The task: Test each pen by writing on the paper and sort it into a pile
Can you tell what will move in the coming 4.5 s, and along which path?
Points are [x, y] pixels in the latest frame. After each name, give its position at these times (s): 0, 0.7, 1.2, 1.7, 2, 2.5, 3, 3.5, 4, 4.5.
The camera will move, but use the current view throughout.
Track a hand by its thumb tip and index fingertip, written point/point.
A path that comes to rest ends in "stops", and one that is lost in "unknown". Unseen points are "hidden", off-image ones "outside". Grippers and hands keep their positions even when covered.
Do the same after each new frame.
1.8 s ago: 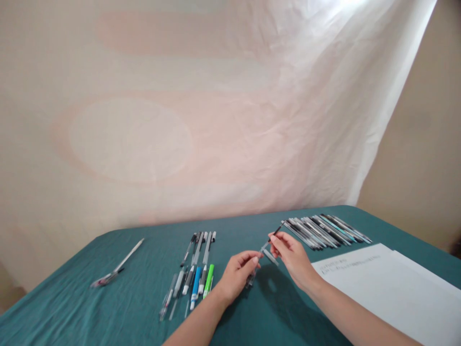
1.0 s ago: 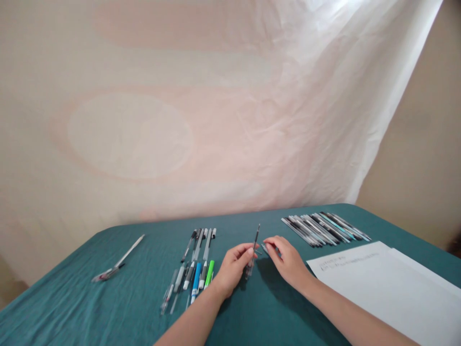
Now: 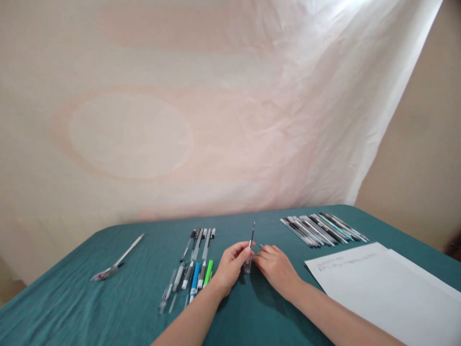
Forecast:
clear retractable pen: [248, 262] [252, 264] [253, 263] [252, 264] [250, 260] [251, 261] [252, 264] [253, 262] [255, 258] [256, 256]
translucent pen grip section: [261, 246] [261, 246] [261, 246] [261, 246] [261, 246] [269, 232] [271, 220] [257, 233] [255, 239] [254, 240]
thin black ink refill: [252, 235] [262, 242] [263, 244] [262, 246] [258, 237] [259, 238] [262, 244] hidden hidden hidden
left hand: [251, 249]/[255, 245] [258, 257]/[262, 255] [259, 258]/[263, 255] [259, 258]/[263, 254] [256, 254]/[260, 248] [256, 254]/[260, 250] [258, 258]/[262, 254] stops
right hand: [255, 262]/[255, 265] [274, 227]/[271, 227] [274, 229]/[270, 230] [269, 235]/[266, 238] [271, 236]/[267, 239] [273, 236]/[269, 235] [280, 221]/[275, 220] [267, 236]/[262, 234] [264, 239]/[262, 243] [264, 242]/[260, 235]

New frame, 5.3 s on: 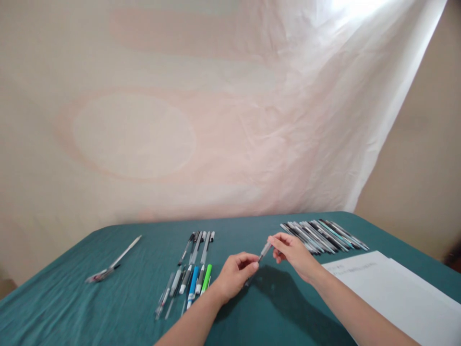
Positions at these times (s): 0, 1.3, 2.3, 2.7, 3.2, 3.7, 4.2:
clear retractable pen: [258, 262] [258, 261] [258, 262] [258, 263] [261, 265] [262, 268] [270, 259]
left hand: [260, 266]/[262, 263] [260, 263]/[265, 258] [260, 265]/[263, 264] [262, 267]/[262, 267] [265, 268]/[266, 271] [267, 270]/[266, 270] [272, 285]/[271, 256]

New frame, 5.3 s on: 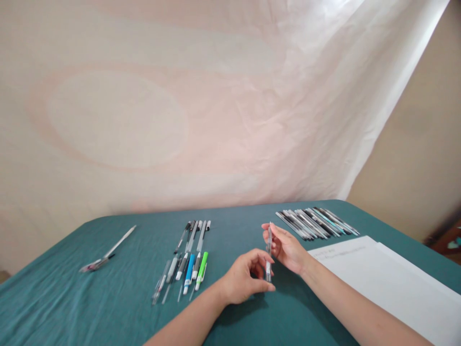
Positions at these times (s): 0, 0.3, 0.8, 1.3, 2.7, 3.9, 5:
clear retractable pen: [269, 254] [269, 254] [269, 254] [268, 254] [292, 221] [365, 245] [365, 246]
left hand: [278, 295]/[271, 266] [278, 296]/[271, 267] [278, 298]/[271, 266] [277, 297]/[269, 265] [273, 281]/[272, 268] [322, 300]/[317, 271] [321, 299]/[317, 272]
right hand: [272, 226]/[264, 227] [271, 226]/[263, 228] [271, 226]/[263, 228] [269, 229]/[261, 226] [283, 225]/[277, 218] [344, 242]/[347, 250] [345, 244]/[348, 251]

